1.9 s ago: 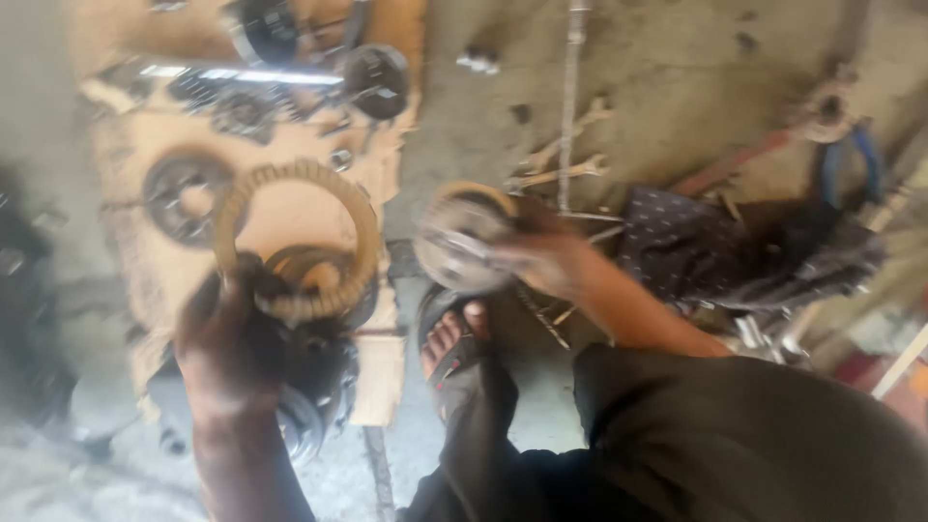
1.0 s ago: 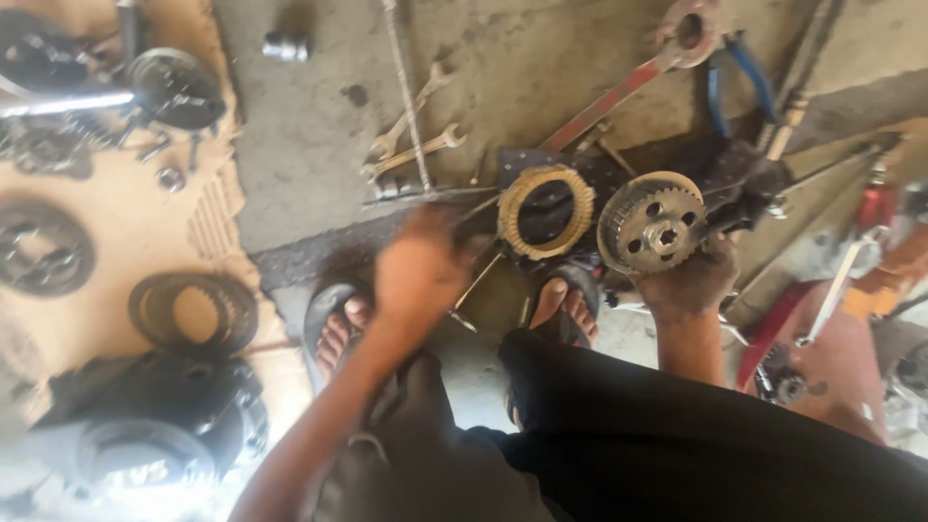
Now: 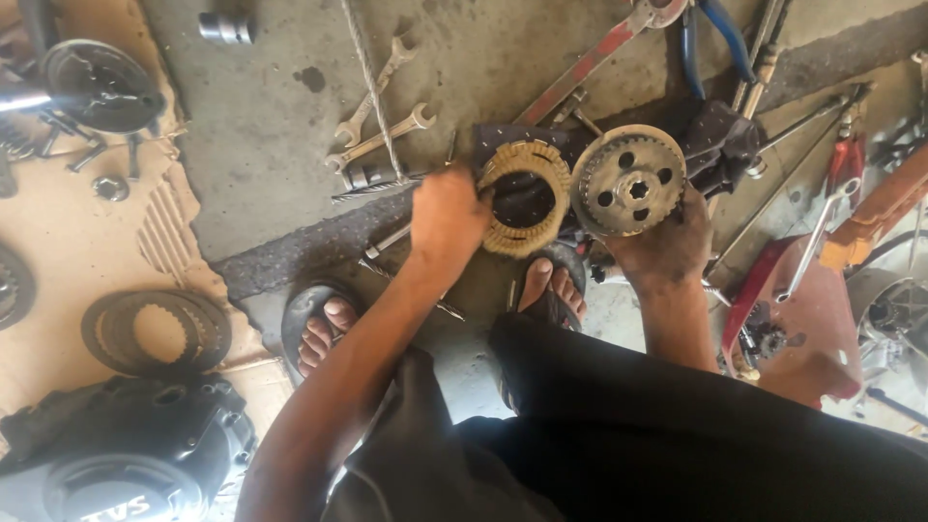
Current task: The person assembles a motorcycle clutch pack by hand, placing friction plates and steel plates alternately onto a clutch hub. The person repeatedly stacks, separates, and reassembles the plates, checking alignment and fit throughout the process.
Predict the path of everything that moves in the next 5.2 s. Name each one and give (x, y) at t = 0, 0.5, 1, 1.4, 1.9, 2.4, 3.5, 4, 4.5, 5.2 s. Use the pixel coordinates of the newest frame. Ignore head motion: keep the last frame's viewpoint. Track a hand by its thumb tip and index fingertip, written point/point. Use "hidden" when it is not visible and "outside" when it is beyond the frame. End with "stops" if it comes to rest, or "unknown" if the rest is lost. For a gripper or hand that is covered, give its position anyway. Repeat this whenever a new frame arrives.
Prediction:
splined metal clutch hub: (631, 183) (638, 173) (589, 180) (577, 201) (564, 215) (576, 217) (568, 202) (563, 212) (568, 209) (584, 227)
tan friction plate: (522, 191) (502, 198) (550, 157) (589, 204) (564, 209) (570, 209) (554, 204) (550, 212) (564, 208) (595, 214)
dark toothed steel plate: (155, 335) (155, 335) (155, 335) (155, 335) (155, 335) (155, 335) (135, 337) (142, 333) (366, 235) (623, 204)
left hand: (491, 193)/(467, 186) (459, 192)/(448, 176) (464, 166)/(457, 153) (531, 282)/(555, 270) (516, 289)/(528, 200) (506, 264)/(492, 188) (84, 358)/(58, 354) (113, 350)/(91, 345) (289, 297)/(299, 276) (579, 314)/(588, 310)
right hand: (683, 179)/(639, 148) (698, 170)/(649, 138) (660, 169)/(597, 143) (653, 181)/(583, 155) (629, 194)/(569, 175) (651, 195)/(580, 177) (616, 209)/(579, 180) (614, 215)/(569, 185) (621, 210)/(569, 187) (671, 209)/(602, 186)

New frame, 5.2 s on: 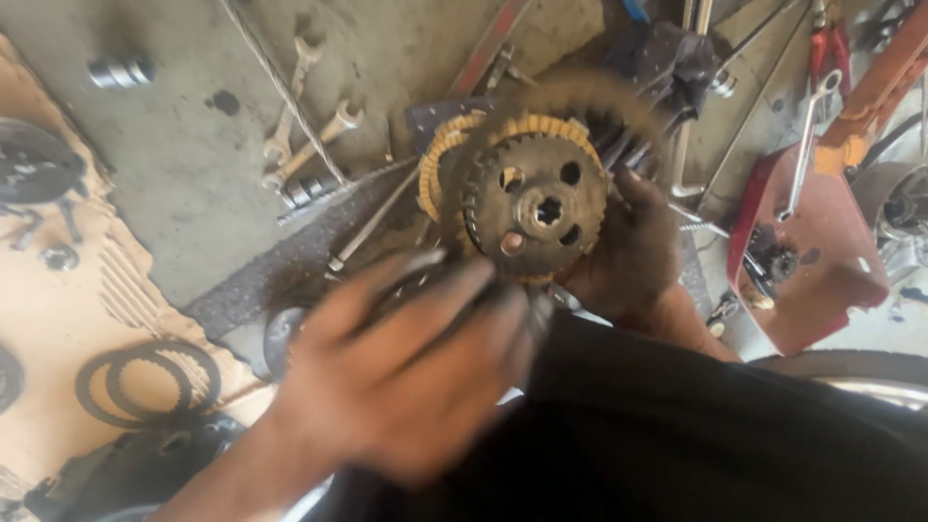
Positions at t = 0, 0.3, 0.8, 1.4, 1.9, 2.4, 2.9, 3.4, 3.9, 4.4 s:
splined metal clutch hub: (536, 206) (534, 214) (532, 216) (534, 208) (542, 216) (543, 222) (548, 224) (548, 220) (537, 223) (535, 219)
tan friction plate: (532, 196) (526, 203) (526, 205) (527, 205) (534, 206) (534, 210) (539, 213) (534, 205) stops
dark toothed steel plate: (555, 181) (526, 220) (518, 237) hidden (467, 265) (484, 260) (501, 270) (541, 274) hidden (495, 260)
left hand: (508, 324)/(512, 321) (486, 317)/(505, 294) (507, 328)/(489, 190) (426, 260)/(433, 235) (450, 229)/(459, 206) (459, 230)/(460, 219) (475, 255)/(466, 230) (502, 405)/(505, 387) (431, 216)/(424, 196) (473, 205)/(434, 180)
right hand: (627, 169)/(548, 156) (611, 173)/(536, 165) (607, 181)/(536, 171) (605, 171)/(543, 158) (624, 178)/(548, 158) (629, 183)/(552, 164) (636, 176)/(555, 169) (643, 171)/(551, 166) (641, 177)/(549, 161) (630, 179)/(545, 162)

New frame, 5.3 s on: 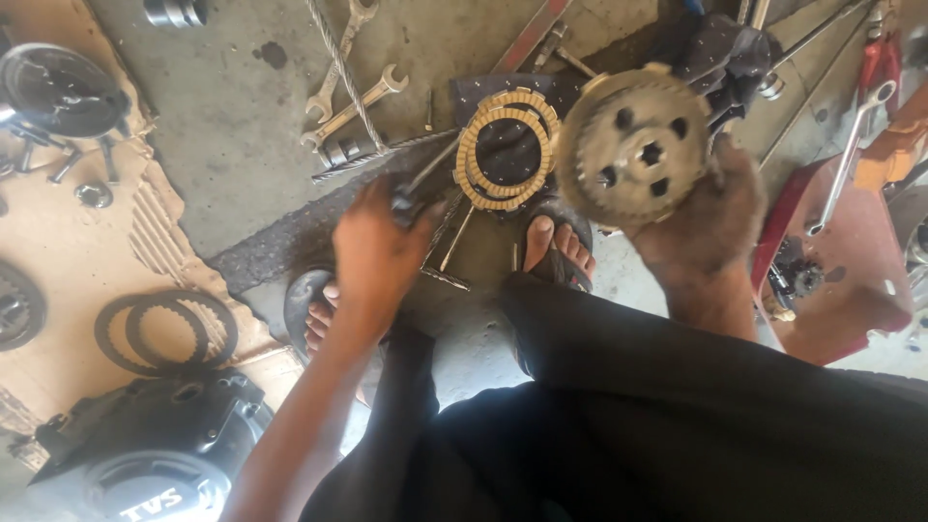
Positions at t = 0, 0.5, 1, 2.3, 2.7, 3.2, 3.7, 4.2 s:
splined metal clutch hub: (639, 149) (649, 146) (679, 133) (570, 189) (567, 191) stops
tan friction plate: (503, 158) (502, 160) (497, 152) (587, 177) (583, 179) (582, 181) (563, 191) (481, 146)
dark toothed steel plate: (634, 149) (642, 146) (671, 130) hidden hidden hidden hidden (554, 186)
left hand: (439, 205)/(401, 175) (455, 170)/(438, 160) (437, 186)/(439, 176) (541, 274)/(546, 172) (522, 267)/(498, 132) (541, 294)/(513, 121) (557, 290)/(596, 129) (511, 268)/(506, 148)
right hand: (728, 137)/(646, 106) (743, 140)/(665, 112) (773, 129)/(694, 101) (668, 148)/(577, 134) (664, 150)/(567, 136) (666, 155)/(573, 138) (642, 162)/(562, 142) (658, 156)/(574, 140)

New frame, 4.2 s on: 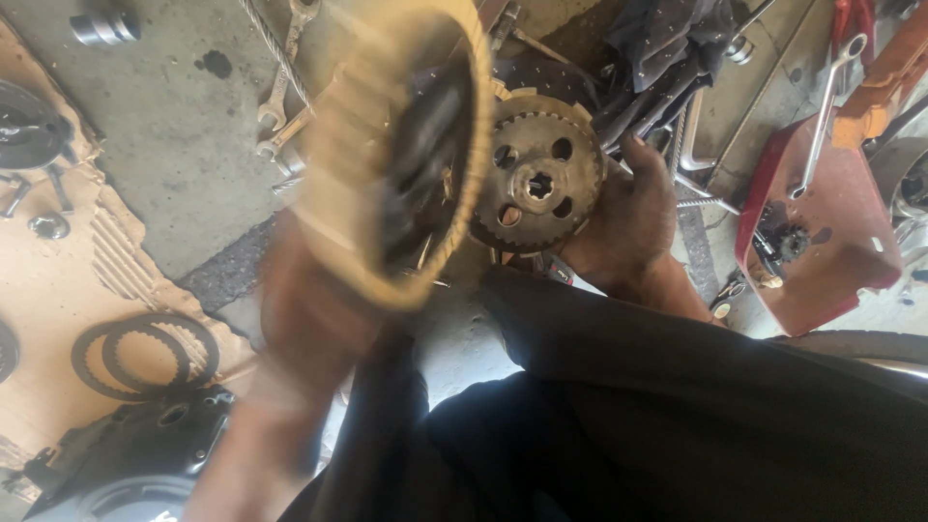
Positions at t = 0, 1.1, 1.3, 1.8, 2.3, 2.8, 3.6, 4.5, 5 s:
splined metal clutch hub: (535, 180) (544, 176) (543, 174) (544, 173) (546, 173) (547, 175) (548, 179) (595, 125) (589, 131)
tan friction plate: (399, 145) (537, 168) (537, 166) (537, 165) (540, 165) (543, 166) (543, 169) (586, 119) (581, 127)
left hand: (479, 264)/(461, 141) (450, 180)/(460, 151) (447, 180)/(460, 151) (446, 181)/(458, 153) (455, 189)/(459, 156) (458, 190)/(457, 153) (458, 193)/(457, 149) (210, 320)/(174, 321) (206, 349)/(195, 353)
right hand: (631, 138)/(546, 125) (641, 132)/(559, 118) (641, 130)/(556, 115) (643, 128)/(548, 112) (645, 127)/(557, 111) (647, 128)/(554, 116) (661, 131)/(559, 120) (701, 97)/(608, 85) (692, 98)/(598, 78)

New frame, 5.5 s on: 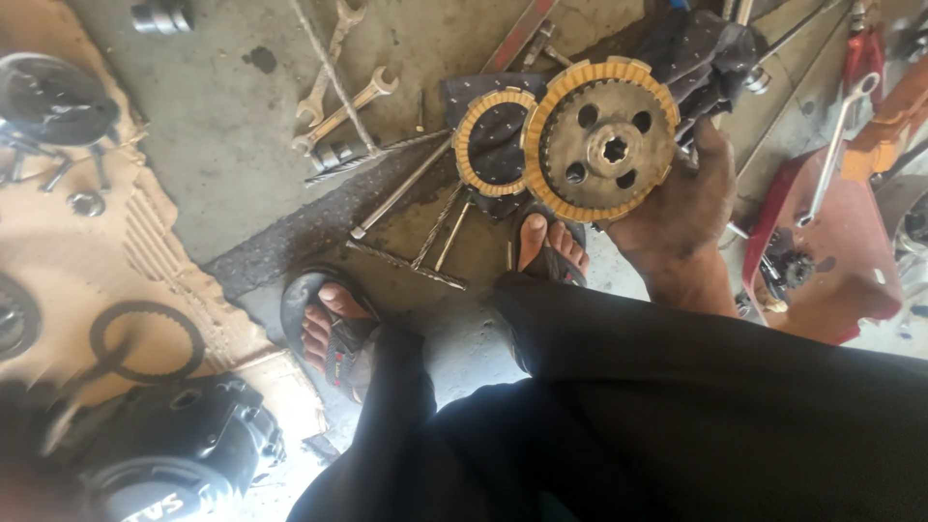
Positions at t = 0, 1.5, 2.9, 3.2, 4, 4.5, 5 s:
splined metal clutch hub: (608, 144) (550, 196) (556, 195) (551, 196) (553, 195) (557, 195) (588, 170)
tan friction plate: (602, 139) (544, 192) hidden hidden hidden hidden hidden
dark toothed steel plate: (65, 399) (565, 184) (556, 183) (551, 184) (561, 182) (562, 181) (585, 164)
left hand: (171, 300)/(167, 289) (540, 283)/(556, 249) (544, 272)/(587, 116) (541, 259)/(590, 118) (549, 275)/(573, 107) (532, 256)/(586, 118) (526, 216)/(479, 87)
right hand: (711, 119)/(623, 98) (650, 152)/(561, 147) (643, 154)/(554, 132) (637, 153)/(553, 130) (641, 151)/(550, 135) (647, 150)/(552, 130) (693, 136)/(589, 122)

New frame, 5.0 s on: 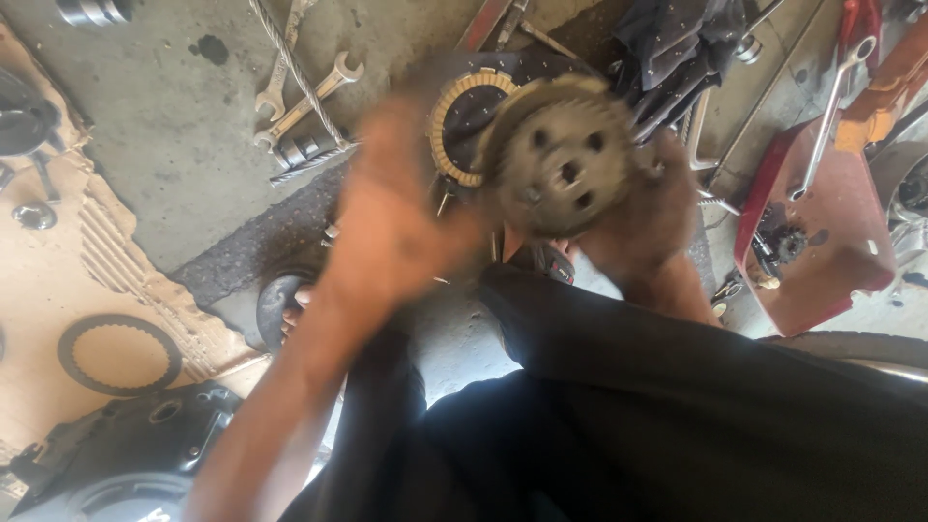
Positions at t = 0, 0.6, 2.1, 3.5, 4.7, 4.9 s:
splined metal clutch hub: (563, 164) (621, 137) (524, 206) (504, 198) (514, 210) (511, 212)
tan friction plate: (478, 126) (477, 135) (517, 194) (494, 196) (502, 202) (504, 202)
dark toothed steel plate: (557, 160) (615, 135) (520, 198) hidden hidden hidden
dark toothed steel plate: (119, 355) (119, 355) (119, 355) (83, 388) (490, 221) (496, 219)
left hand: (499, 215)/(439, 80) (436, 140)/(412, 128) (462, 228)/(429, 191) (143, 393)/(122, 388) (530, 297)/(507, 151) (535, 290)/(529, 152)
right hand: (671, 125)/(562, 112) (726, 117)/(631, 86) (639, 146)/(545, 141) (602, 134)/(516, 130) (604, 156)/(509, 154) (602, 154)/(507, 153)

